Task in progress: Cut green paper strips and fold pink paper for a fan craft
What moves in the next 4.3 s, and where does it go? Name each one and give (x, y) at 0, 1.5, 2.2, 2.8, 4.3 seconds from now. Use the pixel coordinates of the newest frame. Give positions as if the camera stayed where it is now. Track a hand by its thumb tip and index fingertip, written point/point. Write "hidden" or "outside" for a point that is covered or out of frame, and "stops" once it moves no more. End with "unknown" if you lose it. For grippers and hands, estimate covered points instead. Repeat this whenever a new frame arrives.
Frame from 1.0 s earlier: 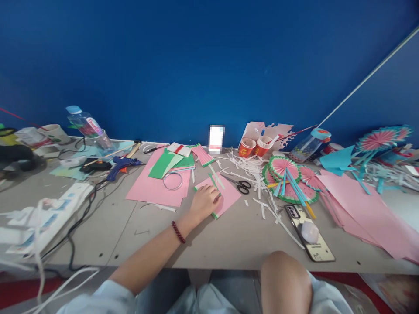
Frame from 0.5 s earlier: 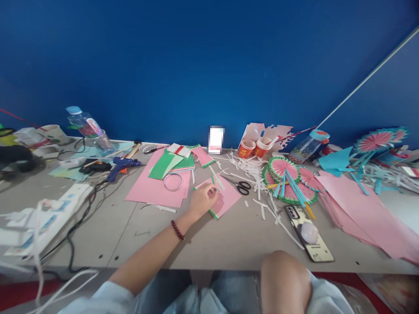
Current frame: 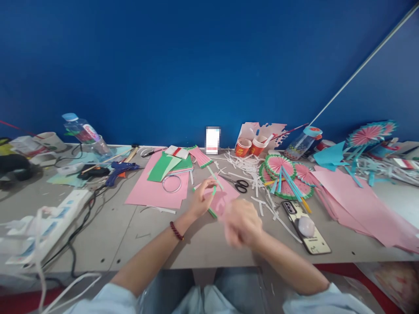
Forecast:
narrow green paper strip: (214, 191) (219, 188) (214, 183) (211, 182) (207, 187)
left hand: (211, 196)/(216, 183) (219, 189)/(216, 193) (215, 187)/(212, 184) (211, 183)/(206, 175) (198, 176)/(195, 169)
right hand: (225, 214)/(221, 214) (225, 188)/(225, 188) (221, 193)/(221, 188) (220, 196)/(218, 189) (217, 203)/(214, 193)

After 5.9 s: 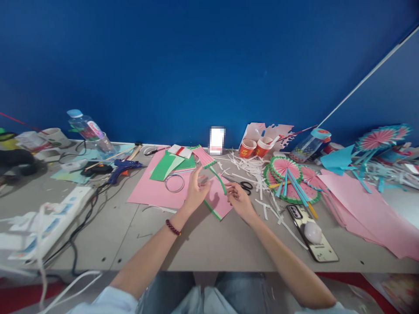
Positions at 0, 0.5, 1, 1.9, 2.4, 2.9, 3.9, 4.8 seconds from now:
narrow green paper strip: (220, 181) (245, 177) hidden hidden hidden hidden hidden hidden
black-handled scissors: (242, 186) (242, 186) (242, 186) (242, 186) (241, 185) (240, 184) (245, 180) (236, 179)
left hand: (210, 183)/(203, 168) (180, 168)/(176, 162) (163, 172)/(159, 167) (161, 172)/(157, 165) (165, 172)/(155, 169) (166, 173)/(159, 167) (161, 165)/(161, 165) (168, 166)/(166, 163)
right hand: (229, 196)/(226, 186) (247, 181)/(243, 179) (254, 182)/(254, 173) (255, 185)/(251, 177) (246, 188)/(245, 184) (246, 188)/(244, 187) (250, 184)/(248, 178) (241, 178)/(234, 189)

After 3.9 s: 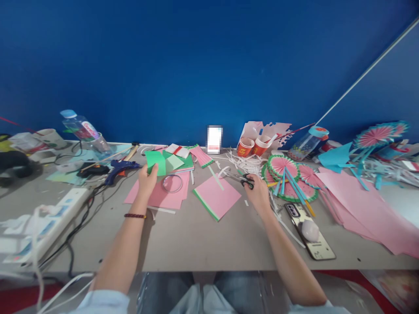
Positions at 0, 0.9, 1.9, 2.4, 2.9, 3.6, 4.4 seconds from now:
green paper sheet: (156, 162) (162, 163) (191, 171) (169, 166) (169, 165) (167, 166) (210, 189)
black-handled scissors: (242, 180) (233, 178) (227, 186) (226, 186) (222, 185) (226, 182) (235, 181)
left hand: (158, 165)/(158, 165) (165, 166)/(163, 163) (197, 180)/(194, 170) (173, 171)/(164, 161) (187, 177)/(189, 171) (169, 174)/(162, 165) (208, 194)/(212, 189)
right hand: (247, 184)/(246, 177) (238, 178)/(231, 189) (230, 188)/(224, 190) (229, 192)/(229, 186) (225, 191)/(224, 186) (226, 189)/(228, 185) (226, 187)/(229, 184)

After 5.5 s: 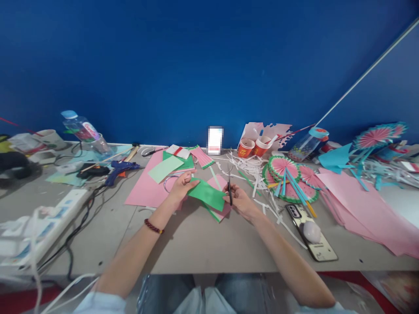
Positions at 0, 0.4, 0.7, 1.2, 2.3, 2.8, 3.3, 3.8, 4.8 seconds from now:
green paper sheet: (207, 194) (208, 184) (203, 187) (196, 178) stops
black-handled scissors: (230, 188) (235, 184) (228, 186) (221, 194) (217, 203) stops
left hand: (199, 180)/(197, 170) (203, 183)/(205, 182) (209, 188)/(205, 189) (200, 180)/(199, 178) (199, 179)/(196, 177) stops
right hand: (223, 198)/(226, 188) (225, 191)/(230, 185) (219, 196)/(224, 189) (213, 201)/(217, 198) (211, 203)/(213, 207) stops

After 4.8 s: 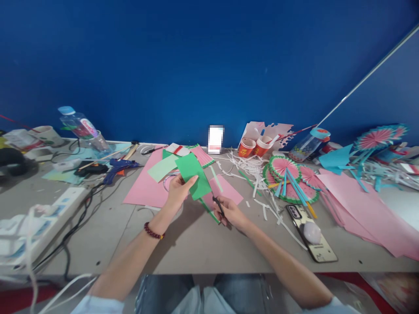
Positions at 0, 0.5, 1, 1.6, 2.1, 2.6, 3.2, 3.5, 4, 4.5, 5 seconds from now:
green paper sheet: (194, 176) (194, 176) (194, 176) (196, 178) (197, 179) (198, 179) (198, 180) (198, 180) (198, 180) (202, 182) (185, 174)
black-handled scissors: (217, 201) (217, 201) (217, 202) (217, 200) (217, 200) (217, 200) (217, 200) (217, 200) (218, 200) (219, 197) (222, 194)
left hand: (197, 177)/(194, 175) (197, 178)/(194, 175) (198, 177)/(195, 175) (201, 180)/(198, 178) (202, 180)/(198, 178) (203, 182)/(200, 179) (203, 182)/(200, 180) (204, 182)/(200, 180) (203, 182)/(201, 181) (206, 186)/(203, 184) (190, 176)/(186, 174)
right hand: (211, 201)/(216, 208) (212, 202)/(216, 209) (212, 202)/(215, 208) (212, 201)/(216, 208) (213, 201)/(216, 207) (213, 201)/(216, 207) (213, 201)/(216, 206) (212, 201)/(216, 206) (212, 200)/(217, 206) (214, 199)/(218, 204) (223, 196)/(221, 203)

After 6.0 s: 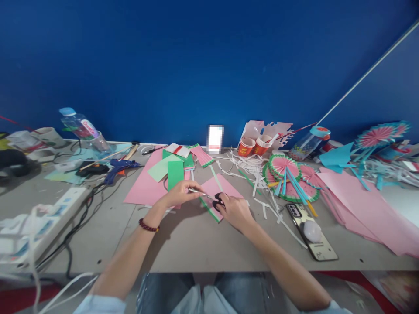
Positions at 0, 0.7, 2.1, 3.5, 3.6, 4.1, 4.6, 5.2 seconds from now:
black-handled scissors: (212, 199) (214, 197) (237, 187) stops
left hand: (203, 195)/(206, 195) (200, 182)/(201, 184) (201, 181)/(204, 183) (210, 192)/(210, 195) (209, 191)/(209, 194) (211, 196)/(211, 200) (211, 196)/(214, 196) (211, 233)/(214, 225)
right hand: (218, 203)/(218, 199) (221, 201)/(220, 198) (238, 192)/(241, 191) (221, 197)/(221, 199) (221, 198)/(222, 200) (221, 196)/(220, 199) (219, 204)/(218, 207) (221, 193)/(221, 193)

